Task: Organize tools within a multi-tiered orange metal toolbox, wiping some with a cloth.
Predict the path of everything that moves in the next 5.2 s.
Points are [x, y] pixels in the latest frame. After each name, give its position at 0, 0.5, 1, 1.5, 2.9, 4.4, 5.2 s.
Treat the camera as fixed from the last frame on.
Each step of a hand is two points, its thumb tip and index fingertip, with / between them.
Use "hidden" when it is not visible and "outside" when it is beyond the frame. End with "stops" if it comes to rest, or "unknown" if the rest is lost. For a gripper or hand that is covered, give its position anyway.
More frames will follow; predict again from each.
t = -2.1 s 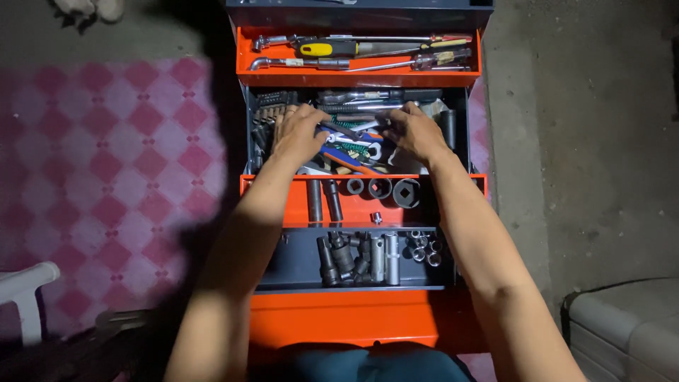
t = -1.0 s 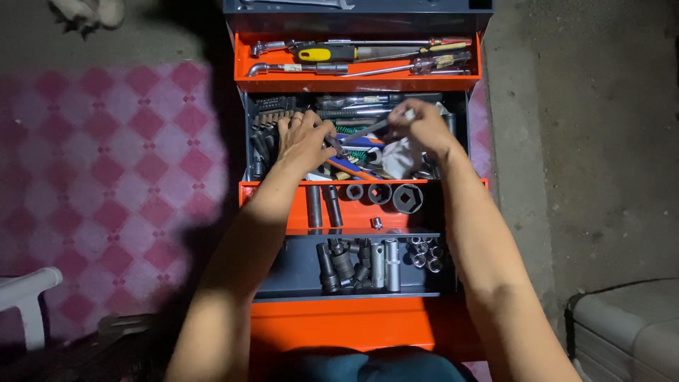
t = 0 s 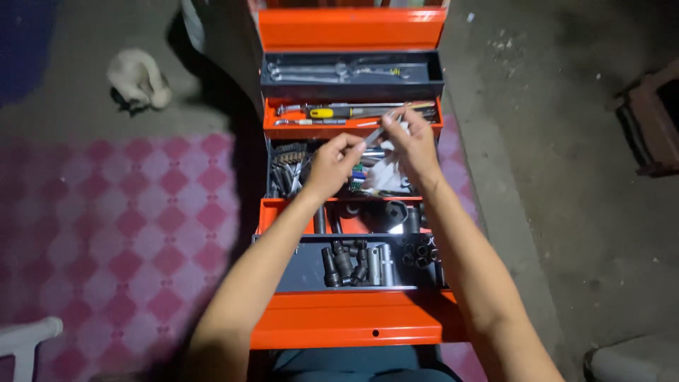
white cloth: [386, 170] [379, 191] [361, 184] [378, 168] [394, 182] [406, 186] [407, 187]
slim silver wrench: [376, 134] [370, 159] [360, 168] [350, 173] [355, 179] [373, 179] [368, 176]
left hand: [364, 148]/[366, 147] [357, 170]/[363, 165] [351, 177]/[354, 173] [344, 176]/[348, 175] [340, 175]/[345, 171] [345, 178]/[347, 180] [335, 173]/[337, 164]
right hand: [387, 119]/[387, 123] [400, 177]/[393, 140] [363, 181]/[367, 162] [408, 155]/[399, 151] [398, 161]/[392, 152] [424, 160]/[406, 168] [422, 161]/[412, 165]

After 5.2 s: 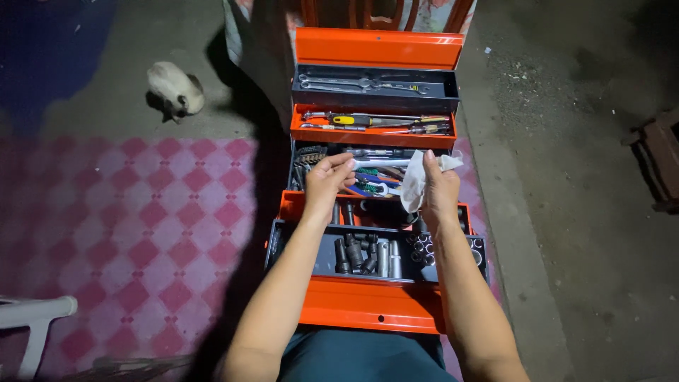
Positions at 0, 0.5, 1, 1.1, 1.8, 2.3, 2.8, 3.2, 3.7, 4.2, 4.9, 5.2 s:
white cloth: [416, 178] [417, 177] [430, 83] [426, 71] [416, 83] [416, 84] [430, 78] [417, 127] [413, 151] [420, 155] [420, 156] [415, 159]
slim silver wrench: [380, 162] [377, 159] [394, 90] [394, 78] [391, 95] [390, 96] [389, 70] stops
left hand: [350, 163]/[351, 156] [347, 155]/[346, 148] [373, 94]/[371, 83] [375, 83]/[373, 71] [369, 98]/[371, 89] [367, 95]/[369, 90] [364, 91]/[365, 84] [343, 117]/[347, 111] [334, 155]/[336, 148] [329, 165]/[329, 158] [337, 173]/[337, 170] [338, 172]/[337, 169]
right hand: [430, 153]/[421, 158] [412, 159]/[409, 155] [425, 96]/[435, 91] [418, 84]/[431, 82] [416, 95]/[424, 92] [423, 93]/[427, 92] [427, 81]/[431, 72] [418, 135]/[419, 131] [412, 158]/[413, 156] [417, 169]/[416, 161] [417, 167]/[416, 162] [419, 167]/[412, 158]

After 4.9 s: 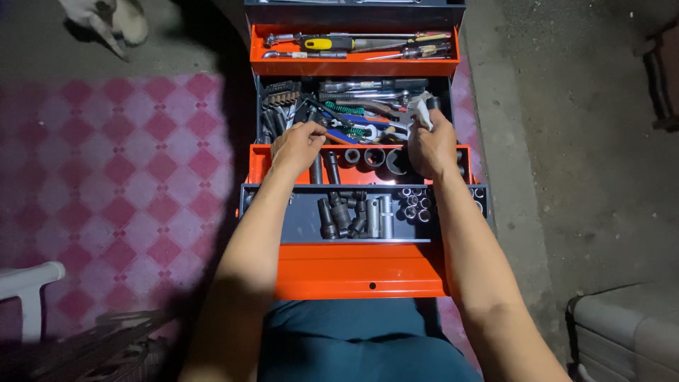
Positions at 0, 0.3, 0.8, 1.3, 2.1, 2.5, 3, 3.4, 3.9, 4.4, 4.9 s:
white cloth: [421, 112] [416, 115] [408, 120] [400, 123] [393, 134] [388, 133] [391, 114] [407, 103] [420, 102] [423, 116] [401, 151]
large silver open-end wrench: [390, 135] [390, 135] [390, 135] [390, 135] [384, 121] [378, 111] [368, 101] [369, 91] [373, 86] [373, 86] [353, 105]
left hand: [322, 137]/[322, 132] [323, 135]/[322, 131] [357, 128]/[358, 124] [368, 125]/[368, 120] [374, 135]/[376, 127] [372, 118]/[369, 118] [352, 112]/[350, 112] [342, 105]/[340, 107] [344, 95]/[339, 102] [339, 79]/[342, 81] [354, 97]/[365, 82]
right hand: [417, 126]/[416, 120] [420, 125]/[411, 113] [410, 128]/[414, 124] [401, 127]/[401, 119] [406, 140]/[406, 137] [392, 140]/[388, 132] [383, 126]/[378, 110] [394, 104]/[395, 98] [406, 91]/[405, 83] [406, 96]/[403, 93] [415, 109]/[407, 92]

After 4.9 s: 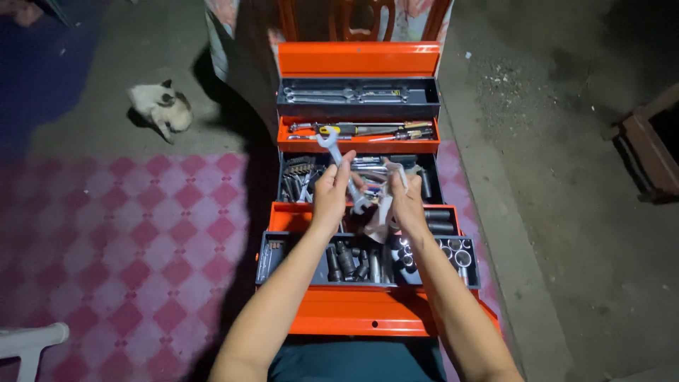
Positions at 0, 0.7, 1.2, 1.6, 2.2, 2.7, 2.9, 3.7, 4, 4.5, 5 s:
white cloth: [386, 207] [390, 178] [400, 186] [381, 183] [375, 197] [393, 196] [397, 193] [382, 178] [398, 171] [360, 183] [388, 194]
large silver open-end wrench: [344, 170] [372, 192] [358, 179] [362, 183] [364, 196] [378, 193] [380, 193] [352, 173] [354, 164] [354, 178] [389, 176]
left hand: [346, 165]/[355, 155] [371, 196]/[349, 163] [352, 174]/[369, 180] [355, 175]/[371, 179] [372, 200]/[371, 189] [383, 206]/[382, 203] [384, 204]/[384, 207] [331, 167]/[322, 159] [324, 163]/[318, 150] [349, 177]/[342, 166] [327, 161]/[336, 151]
right hand: [394, 175]/[388, 163] [394, 175]/[392, 161] [416, 176]/[408, 144] [394, 170]/[393, 159] [389, 173]/[376, 174] [405, 168]/[388, 174] [413, 167]/[393, 172] [395, 168]/[381, 175] [416, 166]/[394, 166] [357, 197]/[360, 170] [396, 182]/[394, 168]

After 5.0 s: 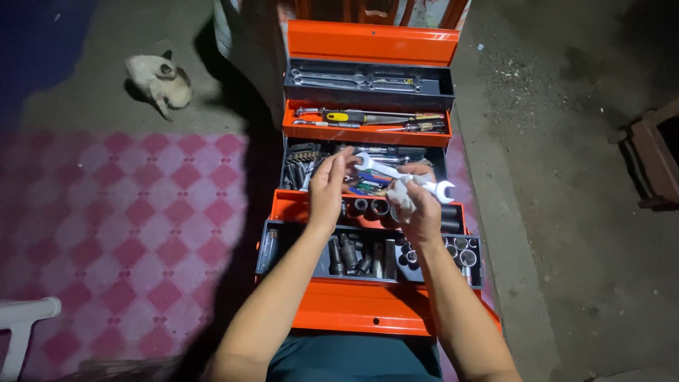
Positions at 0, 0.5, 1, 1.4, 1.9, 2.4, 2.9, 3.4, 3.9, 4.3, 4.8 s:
white cloth: [401, 196] [411, 179] [413, 177] [411, 180] [420, 144] [425, 83] hidden hidden hidden hidden hidden
large silver open-end wrench: [403, 177] [373, 164] [372, 160] [372, 163] [384, 138] [396, 78] [394, 88] [391, 91] [393, 93] [392, 86] [392, 91]
left hand: [339, 159]/[349, 148] [336, 161]/[337, 153] [314, 153]/[328, 147] [334, 159]/[330, 150] [356, 146]/[349, 131] [371, 89]/[366, 73] [371, 98]/[367, 87] [371, 97]/[367, 87] [376, 97]/[376, 96] [374, 93]/[371, 82] [371, 96]/[368, 85]
right hand: [411, 184]/[408, 170] [420, 170]/[414, 163] [423, 169]/[412, 165] [416, 172]/[410, 166] [406, 148]/[414, 136] [417, 89]/[430, 76] [417, 98]/[424, 77] [417, 102]/[422, 85] [408, 102]/[410, 99] [413, 98]/[422, 81] [420, 100]/[419, 93]

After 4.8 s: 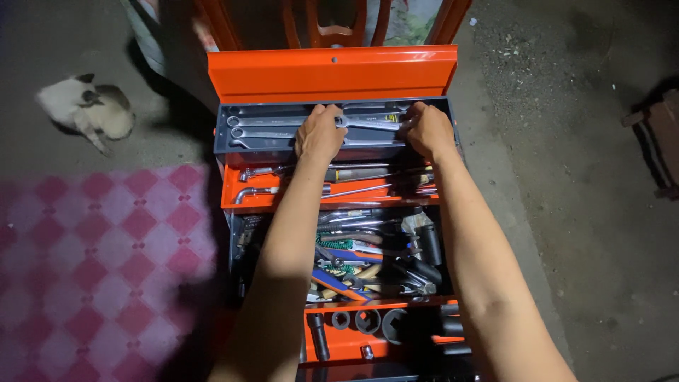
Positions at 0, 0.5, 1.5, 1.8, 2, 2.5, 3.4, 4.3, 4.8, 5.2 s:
white cloth: hidden hidden hidden [421, 186] [425, 219] [405, 261] [417, 264] [419, 225] [366, 238] hidden
large silver open-end wrench: [372, 124] [373, 132] [377, 152] [377, 152] [377, 152] [377, 152] [377, 152] [377, 152] hidden hidden
left hand: [344, 131]/[338, 114] [345, 135]/[340, 125] [329, 139]/[332, 129] [319, 190]/[326, 180] [305, 228]/[317, 219] [284, 281]/[296, 270] [286, 282]/[293, 270] [314, 257]/[315, 246] [312, 233]/[317, 228] [315, 242]/[326, 236]
right hand: [412, 125]/[410, 113] [411, 122]/[409, 115] [427, 137]/[418, 135] [417, 189]/[411, 178] [421, 222]/[412, 210] [403, 267]/[394, 256] [410, 263]/[404, 255] [417, 232]/[414, 222] [362, 245]/[360, 237] [339, 256]/[344, 238]

